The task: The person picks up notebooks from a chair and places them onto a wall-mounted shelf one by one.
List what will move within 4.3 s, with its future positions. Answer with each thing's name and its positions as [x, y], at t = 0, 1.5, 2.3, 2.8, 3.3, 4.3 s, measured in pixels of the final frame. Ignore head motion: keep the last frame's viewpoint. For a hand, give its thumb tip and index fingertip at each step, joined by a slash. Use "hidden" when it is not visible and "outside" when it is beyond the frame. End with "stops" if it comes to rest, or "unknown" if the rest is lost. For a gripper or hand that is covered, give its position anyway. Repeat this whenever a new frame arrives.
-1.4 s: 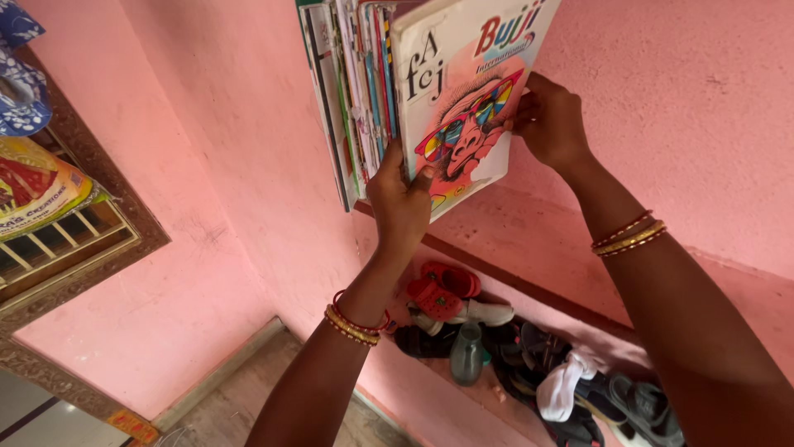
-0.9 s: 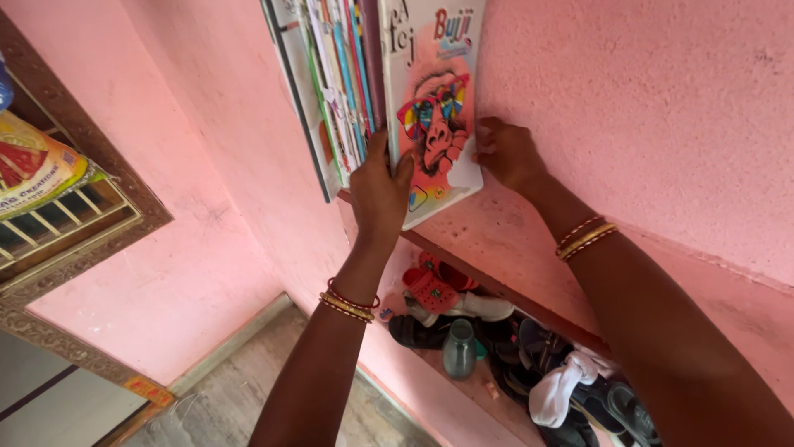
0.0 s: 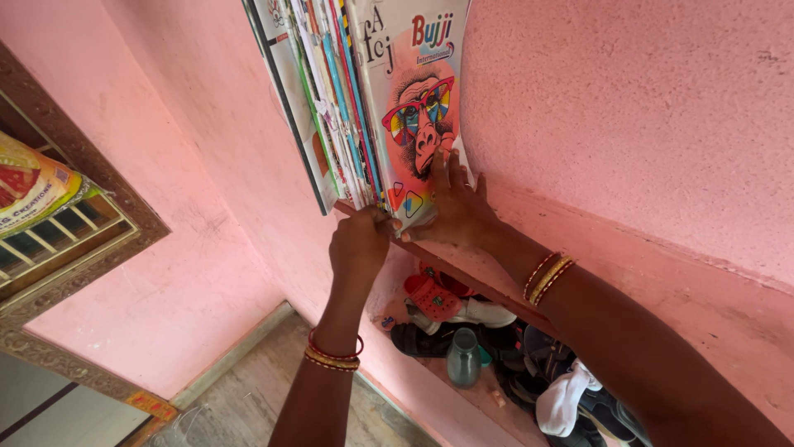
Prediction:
left hand: [390, 220]/[387, 224] [391, 258]/[368, 220] outside outside unknown
right hand: [406, 244]/[442, 149] [381, 240]/[400, 146] [232, 426]/[178, 389] outside outside outside

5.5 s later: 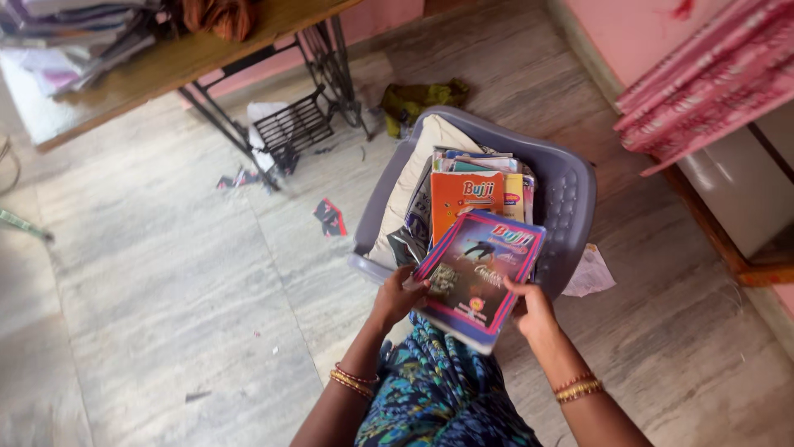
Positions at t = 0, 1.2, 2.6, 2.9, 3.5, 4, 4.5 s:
blue and pink skateboarder notebook: [481, 276] outside hidden hidden hidden hidden hidden
left hand: [428, 283]/[413, 268] outside unknown
right hand: [507, 278]/[507, 274] outside unknown

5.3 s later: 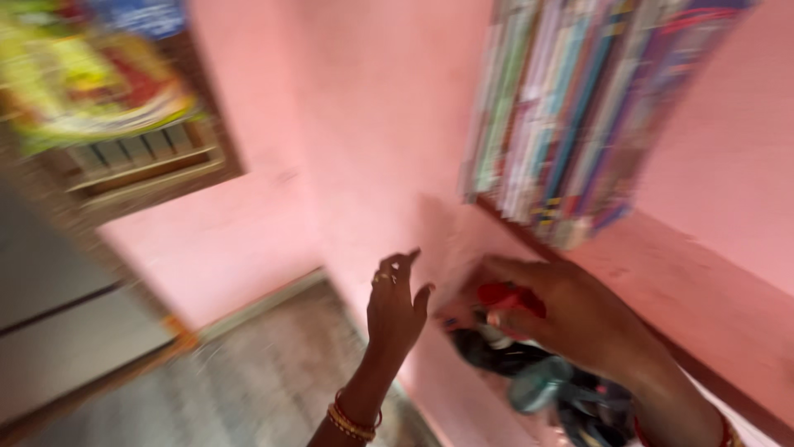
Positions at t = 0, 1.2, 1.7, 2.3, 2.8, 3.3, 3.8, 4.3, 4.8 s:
left hand: [430, 286]/[416, 251] outside unknown
right hand: [495, 321]/[483, 277] outside outside outside outside outside outside unknown

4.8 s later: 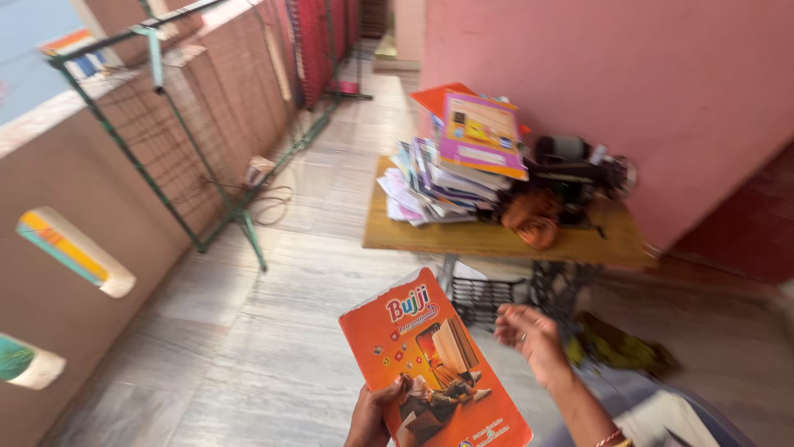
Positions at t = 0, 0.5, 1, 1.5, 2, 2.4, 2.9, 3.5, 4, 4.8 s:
orange Bujji notebook: [432, 370] [397, 299] [437, 272] [498, 261] outside outside outside hidden hidden hidden
purple notebook with exposed white trivia page: [481, 134] [491, 136] [528, 123] [420, 266] outside outside hidden hidden hidden hidden
left hand: [398, 378]/[405, 370] [372, 313]/[375, 305] [405, 263]/[423, 269] [425, 303]/[440, 301] outside outside unknown
right hand: [512, 314]/[502, 311] [506, 174]/[498, 180] [521, 221]/[520, 215] [460, 386]/[450, 346] outside outside outside unknown

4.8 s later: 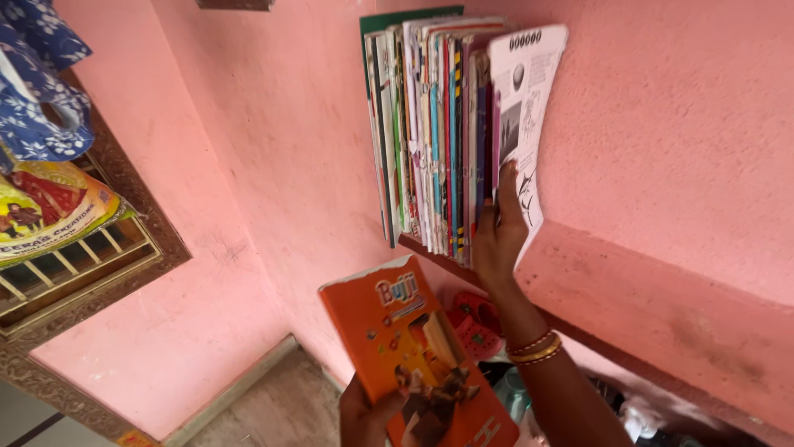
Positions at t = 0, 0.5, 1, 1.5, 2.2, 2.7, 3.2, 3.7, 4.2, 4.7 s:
orange Bujji notebook: [416, 366] [425, 363] [403, 308] [551, 295] [641, 198] [551, 159] [514, 155] [510, 152] [517, 149] [517, 154]
purple notebook with exposed white trivia page: [521, 143] [516, 145] [502, 136] stops
left hand: [400, 391]/[392, 358] [405, 387]/[401, 355] [395, 366]/[387, 335] [527, 400]/[514, 341] [562, 399]/[574, 351] [517, 356]/[528, 318] [518, 356]/[528, 324] [487, 299]/[481, 260] [494, 309]/[484, 262] [487, 320]/[482, 272]
right hand: [491, 203]/[509, 163] [494, 222]/[516, 185] [411, 410]/[409, 406] [485, 370]/[504, 347] [563, 292]/[611, 266] [513, 243]/[544, 206] [466, 234]/[497, 189] [480, 270]/[505, 202] [491, 271]/[509, 208] [491, 267]/[537, 206]

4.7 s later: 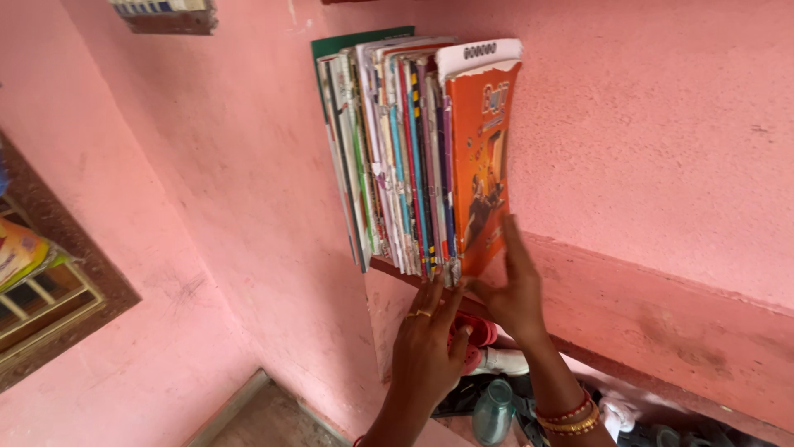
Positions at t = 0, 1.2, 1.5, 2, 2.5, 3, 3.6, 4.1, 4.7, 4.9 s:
left hand: [466, 331]/[457, 283] outside outside unknown
right hand: [465, 278]/[504, 216] outside outside unknown

